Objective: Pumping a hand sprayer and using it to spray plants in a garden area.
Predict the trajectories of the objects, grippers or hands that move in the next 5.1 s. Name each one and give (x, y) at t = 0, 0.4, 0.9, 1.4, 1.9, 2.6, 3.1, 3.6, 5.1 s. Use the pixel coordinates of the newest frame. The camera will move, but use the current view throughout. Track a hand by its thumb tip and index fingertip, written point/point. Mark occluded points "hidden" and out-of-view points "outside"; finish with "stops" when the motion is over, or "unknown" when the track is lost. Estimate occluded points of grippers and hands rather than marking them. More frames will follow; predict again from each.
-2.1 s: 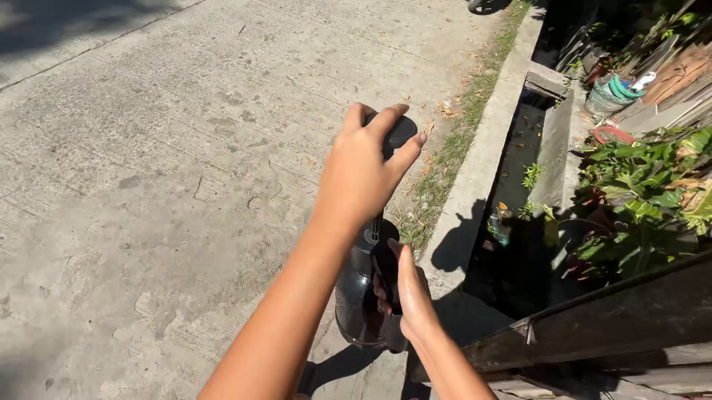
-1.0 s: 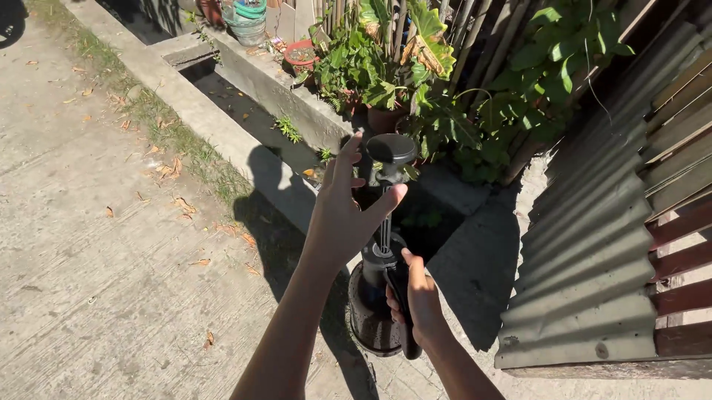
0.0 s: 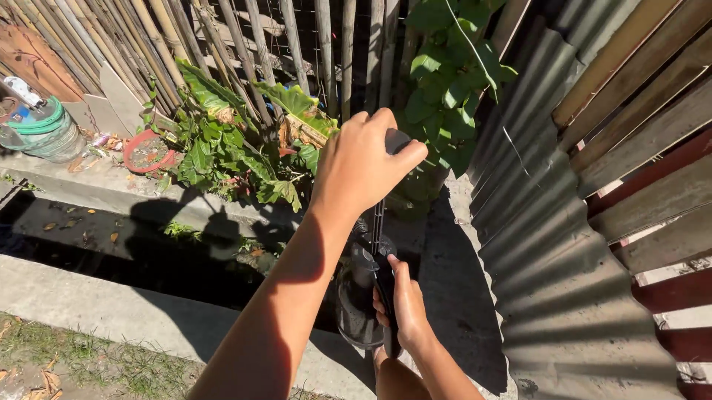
black hand pump sprayer: (370, 267) (398, 185) (371, 191) (389, 177) (403, 174) (385, 155) (399, 161) (469, 166) (326, 133)
left hand: (417, 147)/(389, 135) (428, 112)/(410, 103) (378, 114)/(363, 119) (405, 92)/(387, 97) (413, 62)/(395, 75) (386, 76)/(364, 84) (385, 56)/(362, 76) (477, 89)/(453, 98) (320, 32)/(301, 48)
right hand: (396, 258)/(380, 297) (424, 182)/(404, 208) (388, 187)/(377, 215) (409, 181)/(401, 208) (421, 177)/(416, 208) (398, 143)/(395, 174) (411, 152)/(415, 182) (482, 153)/(478, 186) (345, 128)/(343, 158)

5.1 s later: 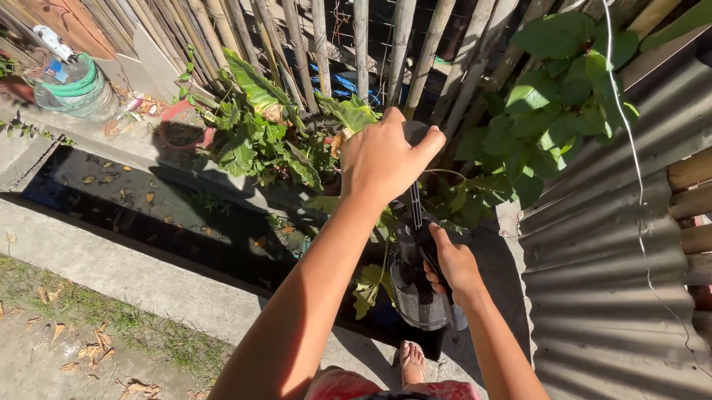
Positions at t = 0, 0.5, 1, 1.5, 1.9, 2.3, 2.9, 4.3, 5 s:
black hand pump sprayer: (418, 249) (315, 247) (262, 248) (268, 238) (245, 230) (251, 209) (232, 185) (157, 200) (75, 193)
left hand: (438, 135)/(402, 138) (335, 159)/(314, 151) (271, 162)/(258, 154) (249, 248)/(274, 267) (238, 220)/(257, 252) (260, 210)/(260, 246) (245, 194)/(240, 229) (173, 208)/(173, 245) (96, 196)/(103, 231)
right hand: (435, 224)/(429, 263) (344, 216)/(332, 251) (291, 218)/(283, 225) (278, 226)/(260, 241) (256, 230)/(253, 245) (237, 152)/(268, 133) (234, 128)/(256, 114) (134, 120)/(166, 114) (47, 112)/(87, 108)

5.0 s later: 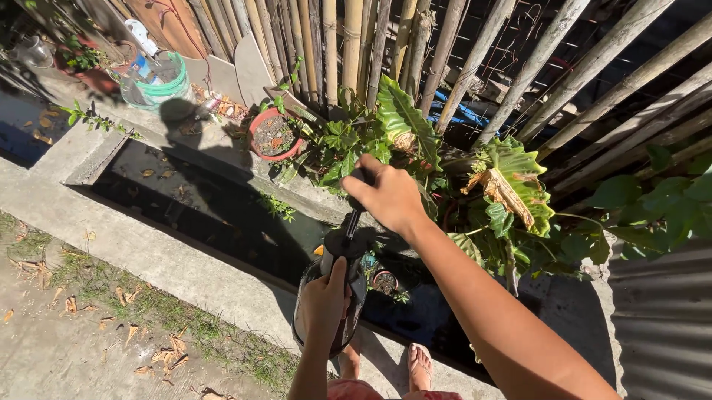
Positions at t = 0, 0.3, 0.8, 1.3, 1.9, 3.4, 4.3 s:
black hand pump sprayer: (339, 262) (335, 256) (338, 256) (344, 259) (360, 250) (549, 304) (498, 282)
left hand: (340, 260)/(346, 298) (336, 258)/(341, 297) (341, 260)/(346, 297) (345, 257)/(348, 294) (362, 246)/(356, 282) (525, 299)/(508, 328) (464, 276)/(466, 314)
right hand: (345, 183)/(359, 173) (343, 124)/(362, 126) (354, 141)/(369, 138) (352, 174)/(366, 165) (390, 167)/(404, 154) (690, 220)/(679, 227) (552, 181)/(549, 179)

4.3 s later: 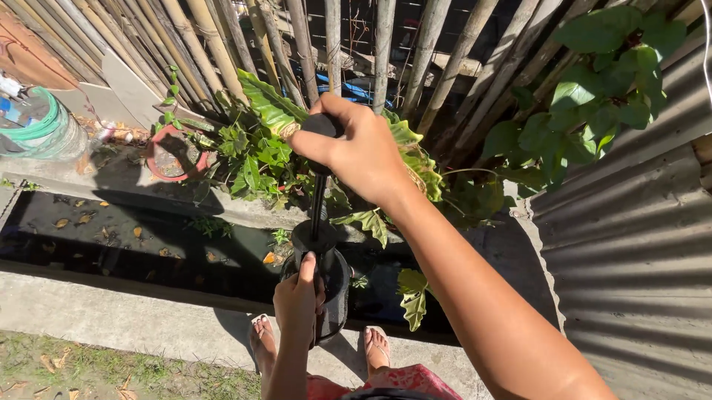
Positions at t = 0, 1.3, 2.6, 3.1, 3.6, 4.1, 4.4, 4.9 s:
black hand pump sprayer: (316, 256) (22, 255) outside outside outside outside stops
left hand: (310, 255)/(320, 292) (49, 249)/(65, 290) outside outside outside outside outside outside
right hand: (298, 145)/(315, 142) outside/(34, 126) outside outside outside outside outside outside

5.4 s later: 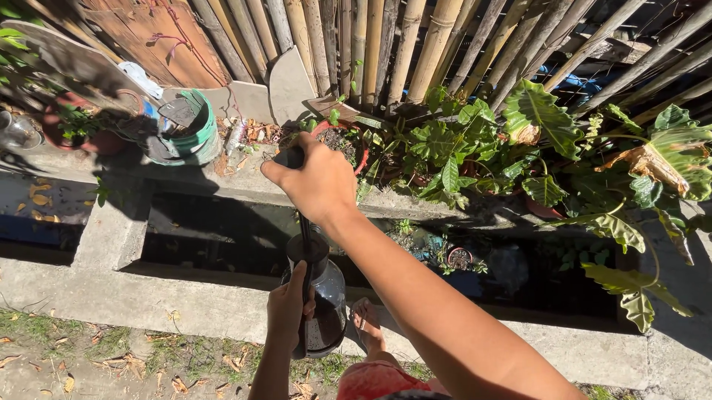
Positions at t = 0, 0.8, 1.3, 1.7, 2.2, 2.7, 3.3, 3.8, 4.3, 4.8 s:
black hand pump sprayer: (311, 267) (302, 264) (318, 259) (364, 244) (441, 246) (338, 282) (61, 393) (57, 375) (220, 257) (240, 229)
left hand: (302, 264)/(309, 301) (298, 265)/(307, 301) (316, 255)/(320, 294) (363, 241)/(358, 278) (428, 244)/(430, 283) (335, 277)/(348, 315) (121, 368)/outside (117, 355)/(134, 395) (234, 254)/(243, 293) (246, 226)/(260, 264)
right hand: (264, 169)/(298, 144) (254, 153)/(279, 145) (298, 179)/(319, 167) (399, 117)/(413, 117) (463, 147)/(473, 141) (305, 188)/(331, 171) outside outside/(4, 266) (174, 201)/(207, 168) (205, 182)/(238, 157)

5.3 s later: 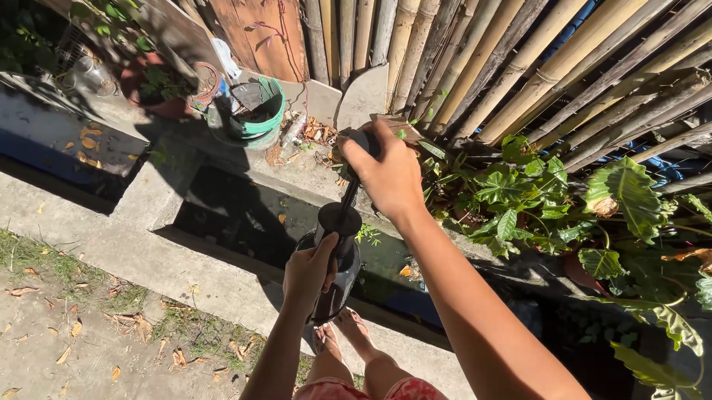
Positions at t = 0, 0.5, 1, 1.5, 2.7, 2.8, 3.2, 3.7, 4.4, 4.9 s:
black hand pump sprayer: (335, 238) (271, 242) (92, 290) outside outside outside outside outside outside outside
left hand: (334, 235)/(333, 274) (274, 253)/(282, 286) (116, 301)/(134, 340) outside outside outside outside outside outside outside
right hand: (343, 144)/(362, 135) (236, 199)/(263, 182) (30, 195)/(69, 206) outside outside outside outside outside outside outside

